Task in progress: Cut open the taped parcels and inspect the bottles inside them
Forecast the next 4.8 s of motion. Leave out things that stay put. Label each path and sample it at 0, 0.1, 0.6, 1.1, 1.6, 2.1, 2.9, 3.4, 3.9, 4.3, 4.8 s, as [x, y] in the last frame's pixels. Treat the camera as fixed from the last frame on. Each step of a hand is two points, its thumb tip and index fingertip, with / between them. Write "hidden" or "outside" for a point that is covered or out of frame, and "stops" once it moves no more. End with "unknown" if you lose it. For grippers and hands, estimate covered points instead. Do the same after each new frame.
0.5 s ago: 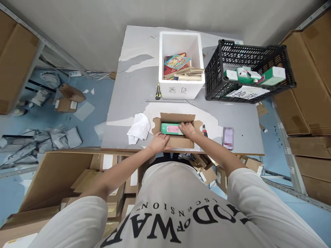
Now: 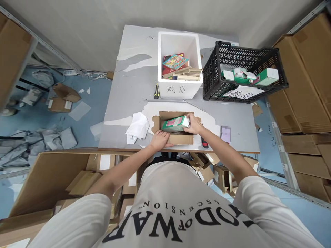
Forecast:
brown cardboard box with tabbed flaps: [176, 129] [175, 128] [172, 122] [173, 107] [174, 114] stops
green and white product box: [175, 124] [175, 123] [174, 118] [190, 129] [179, 136] [183, 135] [184, 134] [182, 136] [180, 137] [182, 136] [190, 147]
cream bottle with silver lid: hidden hidden hidden hidden hidden hidden hidden [182, 134] [180, 135] [185, 131] [203, 97]
left hand: [174, 145]/[169, 136] [174, 145]/[169, 136] [174, 137]/[169, 130] [171, 120]/[169, 113] [180, 140]/[181, 125] [181, 138]/[184, 125] [185, 134]/[180, 137] [185, 143]/[180, 130] [185, 142]/[181, 126] [184, 140]/[179, 126] [190, 139]/[177, 114]
right hand: [184, 128]/[184, 120] [183, 127]/[185, 119] [176, 122]/[175, 114] [195, 137]/[193, 128] [181, 141]/[179, 132] [183, 142]/[183, 131] [191, 135]/[188, 136] [189, 132]/[186, 128] [184, 137]/[178, 132] [192, 133]/[187, 126] [213, 70]/[215, 65]

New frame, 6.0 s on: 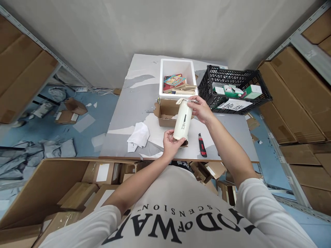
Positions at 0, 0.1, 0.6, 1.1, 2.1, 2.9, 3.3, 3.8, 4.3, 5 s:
green and white product box: [185, 143] [185, 143] [185, 143] [185, 143] [185, 143] [177, 140] [177, 141] [177, 141] [179, 141] [182, 139]
cream bottle with silver lid: [183, 120] [183, 120] [185, 123] [189, 121] [187, 120] [191, 131] [183, 138] [179, 141] [179, 140] hidden
left hand: [184, 139]/[173, 132] [183, 138]/[173, 133] [174, 136]/[181, 135] [177, 138]/[178, 133] [171, 138]/[176, 134] [182, 149]/[179, 136] [183, 149]/[178, 136] [183, 149]/[178, 138] [183, 149]/[177, 136] [180, 143]/[179, 140]
right hand: [188, 104]/[190, 101] [188, 103]/[190, 101] [201, 103]/[189, 99] [196, 103]/[193, 99] [196, 105]/[194, 100] [196, 134]/[199, 125] [184, 145]/[183, 138] [181, 147]/[178, 141] [183, 148]/[179, 142] [184, 141]/[188, 128]

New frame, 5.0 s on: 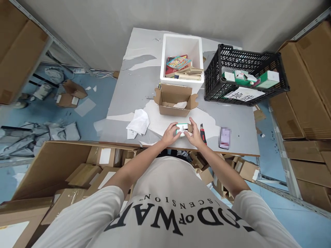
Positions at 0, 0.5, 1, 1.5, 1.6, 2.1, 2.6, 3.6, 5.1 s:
brown cardboard box with tabbed flaps: [175, 100] [175, 100] [175, 100] [175, 100] [175, 100] [175, 100] [175, 100] [176, 104] [176, 122]
green and white product box: [182, 130] [179, 129] [186, 124] [252, 43] [237, 55] [226, 71] stops
crumpled white packing paper: [138, 123] [138, 123] [138, 123] [138, 123] [138, 123] [138, 123] [137, 123] [150, 111] [153, 137]
left hand: [180, 133]/[180, 130] [180, 135]/[177, 130] [166, 126]/[164, 121] [157, 132]/[155, 128] [156, 133]/[155, 129] [160, 130]/[157, 125] [155, 129]/[148, 122] [155, 113]/[150, 109] [163, 136]/[160, 134]
right hand: [184, 131]/[190, 118] [179, 139]/[175, 126] [190, 124]/[189, 112] [264, 32]/[287, 23] [245, 42]/[261, 38] [220, 69]/[230, 67] [227, 71]/[239, 57] [184, 119]/[187, 112] [185, 141]/[188, 131]

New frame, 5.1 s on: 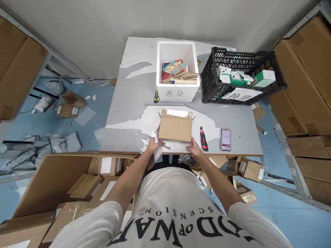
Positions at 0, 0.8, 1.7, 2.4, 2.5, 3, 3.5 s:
brown cardboard box with tabbed flaps: [175, 127] [175, 127] [173, 133] [173, 133] [174, 133] stops
crumpled white packing paper: [153, 143] [151, 132] hidden [150, 139] stops
red and black utility knife: [203, 139] [203, 139] [203, 139] [169, 131] [167, 132] [192, 133] [210, 137]
right hand: [186, 145]/[188, 135] [193, 130]/[191, 130] [191, 132]/[191, 135] [179, 135]/[175, 129] [175, 135]/[170, 131] [203, 135]/[188, 132] [226, 143]/[210, 136]

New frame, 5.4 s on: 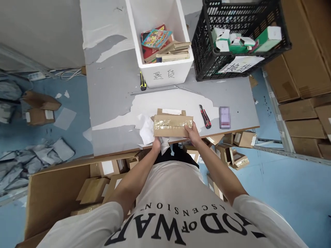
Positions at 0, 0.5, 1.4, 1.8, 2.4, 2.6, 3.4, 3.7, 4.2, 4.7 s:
brown cardboard box with tabbed flaps: [173, 125] [211, 152] [225, 160] [225, 160] hidden hidden hidden hidden hidden hidden
crumpled white packing paper: hidden hidden [220, 145] [209, 150] hidden hidden hidden hidden hidden hidden
taped brown parcel with white label: [118, 194] [118, 194] [118, 194] [118, 194] [118, 194] [118, 194] [118, 194] [118, 194] [119, 195] [122, 188]
right hand: [186, 125]/[190, 117] [228, 165]/[230, 157] [244, 175]/[241, 171] [246, 142]/[246, 135] [179, 126]/[178, 110] [158, 137]/[156, 120] [102, 205]/[96, 192] [104, 192]/[105, 181] [114, 170]/[120, 175] [111, 168]/[116, 175]

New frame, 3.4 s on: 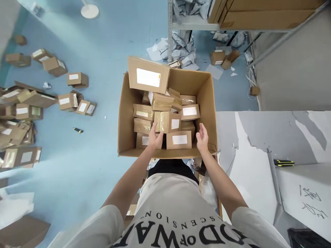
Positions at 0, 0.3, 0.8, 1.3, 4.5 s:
taped brown parcel with white label: [168, 123] [168, 123] [167, 123] [170, 124] [253, 203]
right hand: [197, 134]/[200, 124] [188, 123]/[190, 119] [186, 119]/[178, 121] [192, 120]/[182, 121] [243, 224]/[248, 221]

